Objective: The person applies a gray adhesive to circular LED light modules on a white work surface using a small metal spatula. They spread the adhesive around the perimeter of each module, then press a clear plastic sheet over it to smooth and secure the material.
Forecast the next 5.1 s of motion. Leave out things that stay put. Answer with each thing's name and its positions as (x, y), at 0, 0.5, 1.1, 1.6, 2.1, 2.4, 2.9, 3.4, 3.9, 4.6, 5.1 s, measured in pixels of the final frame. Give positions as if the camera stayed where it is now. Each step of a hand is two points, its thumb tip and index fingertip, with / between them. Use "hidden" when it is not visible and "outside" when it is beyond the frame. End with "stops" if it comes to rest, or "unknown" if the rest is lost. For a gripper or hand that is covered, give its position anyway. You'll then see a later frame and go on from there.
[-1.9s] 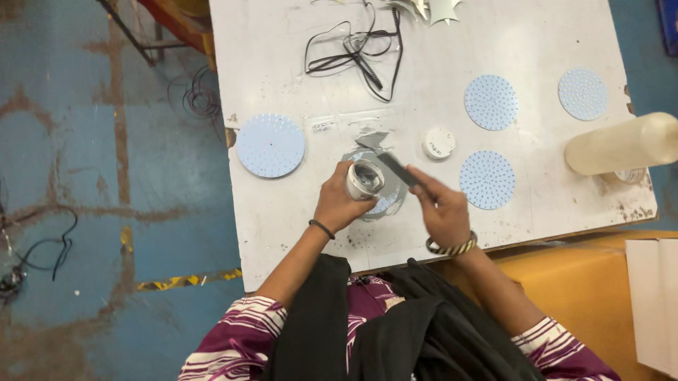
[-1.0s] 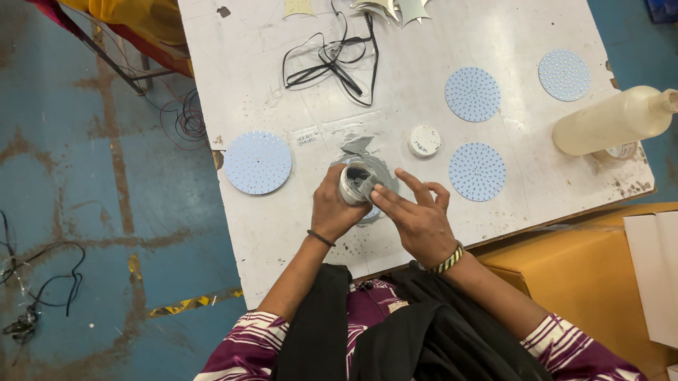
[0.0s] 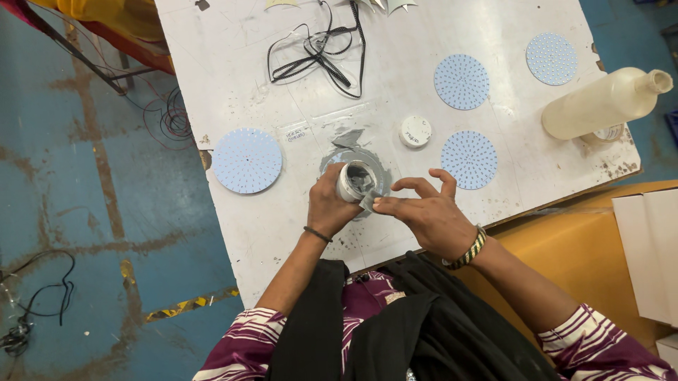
small white jar of gray adhesive: (355, 182) (356, 179) (374, 191) (377, 192) (350, 182) (318, 187) (339, 196) (382, 214) (386, 209) (390, 212) (391, 212)
flat metal spatula: (370, 202) (371, 203) (420, 203) (417, 208) (419, 200) (420, 220) (433, 210) (429, 214) (428, 221) (428, 220) (423, 214)
left hand: (370, 193)/(352, 167) (370, 189)/(351, 166) (383, 210)/(371, 175) (386, 208)/(373, 177) (366, 197)/(341, 166) (337, 196)/(307, 171) (355, 212)/(330, 179) (389, 224)/(371, 189) (390, 220)/(373, 184) (388, 221)/(382, 188) (391, 221)/(383, 188)
right hand: (407, 212)/(377, 207) (406, 217)/(380, 207) (425, 190)/(425, 192) (417, 198)/(419, 200) (424, 205)/(429, 201) (430, 237)/(426, 231) (446, 216)/(453, 212) (436, 203)/(429, 214) (431, 205)/(426, 216) (425, 201)/(426, 207) (424, 198)/(422, 202)

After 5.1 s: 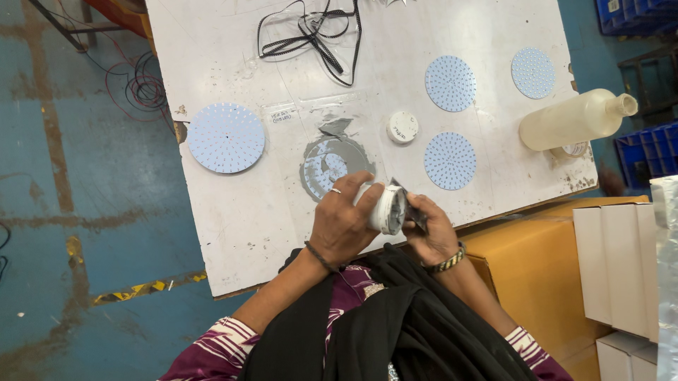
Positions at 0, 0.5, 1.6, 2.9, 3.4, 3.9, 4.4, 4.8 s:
small white jar of gray adhesive: (385, 208) (316, 205) (289, 229) (342, 201) (338, 218) (340, 216) (343, 219) (346, 201)
round white jar lid: (402, 127) (402, 127) (402, 127) (358, 201) (350, 217) (358, 210) (355, 217) (358, 199)
flat metal spatula: (411, 212) (417, 222) (376, 168) hidden (384, 183) stops
left hand: (383, 217)/(380, 183) (330, 216)/(303, 183) (305, 239)/(279, 214) (351, 218)/(344, 181) (347, 226)/(340, 194) (342, 226)/(339, 200) (341, 229)/(340, 198) (336, 198)/(342, 182)
right hand: (413, 196)/(410, 200) (423, 240)/(428, 240) (380, 189)/(383, 171) (369, 228)/(348, 189) (356, 241)/(341, 203) (352, 215)/(357, 183) (363, 237)/(345, 208) (363, 179)/(355, 192)

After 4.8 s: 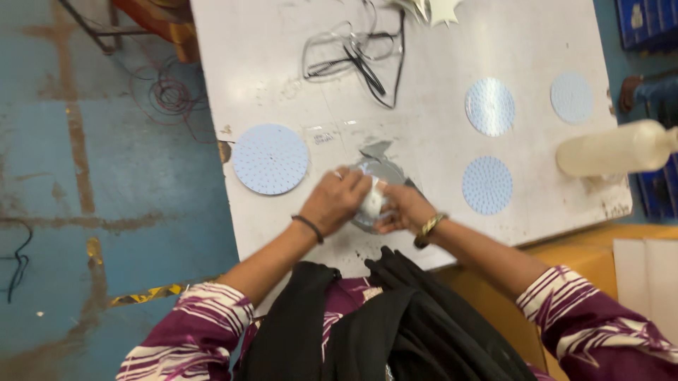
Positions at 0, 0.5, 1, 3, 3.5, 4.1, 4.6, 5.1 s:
small white jar of gray adhesive: (368, 198) (259, 81) (279, 80) hidden hidden hidden hidden hidden
round white jar lid: (378, 199) (260, 64) (277, 64) hidden hidden hidden hidden hidden
flat metal spatula: (413, 187) (416, 191) (418, 176) hidden hidden hidden (371, 201) (369, 162)
left hand: (358, 196)/(365, 180) (285, 94)/(247, 68) (362, 237)/(364, 215) (371, 257)/(381, 237) stops
right hand: (384, 182)/(375, 196) (408, 218)/(420, 191) (422, 199)/(420, 185) unknown

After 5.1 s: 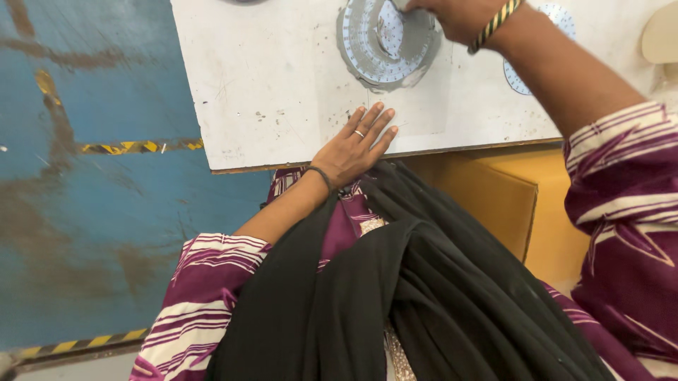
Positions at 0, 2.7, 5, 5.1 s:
right hand: (435, 10)/(408, 8) (401, 54)/(369, 48) unknown

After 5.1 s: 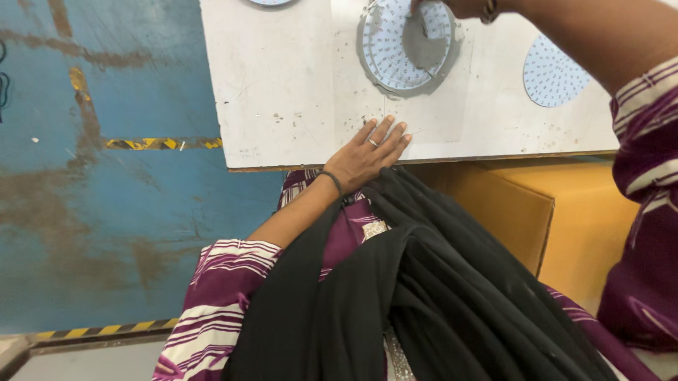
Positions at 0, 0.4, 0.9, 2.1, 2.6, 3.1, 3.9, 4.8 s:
flat metal spatula: (429, 16) (451, 52) (432, 3) (411, 11) (464, 49) (435, 10) (440, 49) (438, 83)
right hand: (448, 4)/(417, 4) (468, 45)/(441, 43) (441, 12)/(439, 15) (409, 0)/(384, 3) (470, 50)/(450, 46) (441, 5)/outside (458, 49)/(438, 45) (456, 74)/(429, 76)

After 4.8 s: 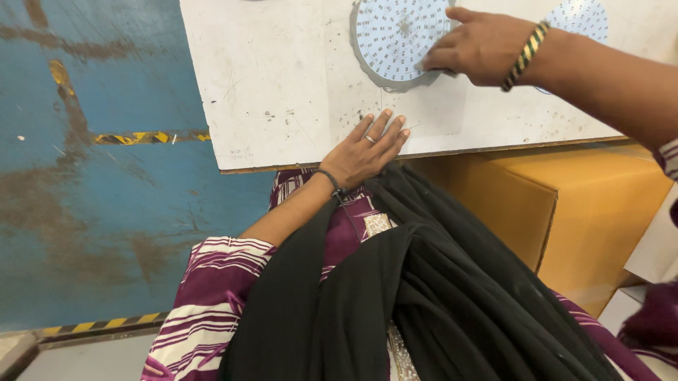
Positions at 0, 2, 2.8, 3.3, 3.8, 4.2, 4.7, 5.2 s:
flat metal spatula: (436, 69) outside stops
pale blue circular LED module: (404, 33) (404, 33) (404, 33) (404, 33) (415, 8) outside outside outside
clear plastic sheet: (404, 37) (404, 37) (384, 37) (408, 2) outside outside outside outside
left hand: (386, 153)/(405, 129) (338, 76)/(344, 54) (344, 134)/(369, 94) unknown

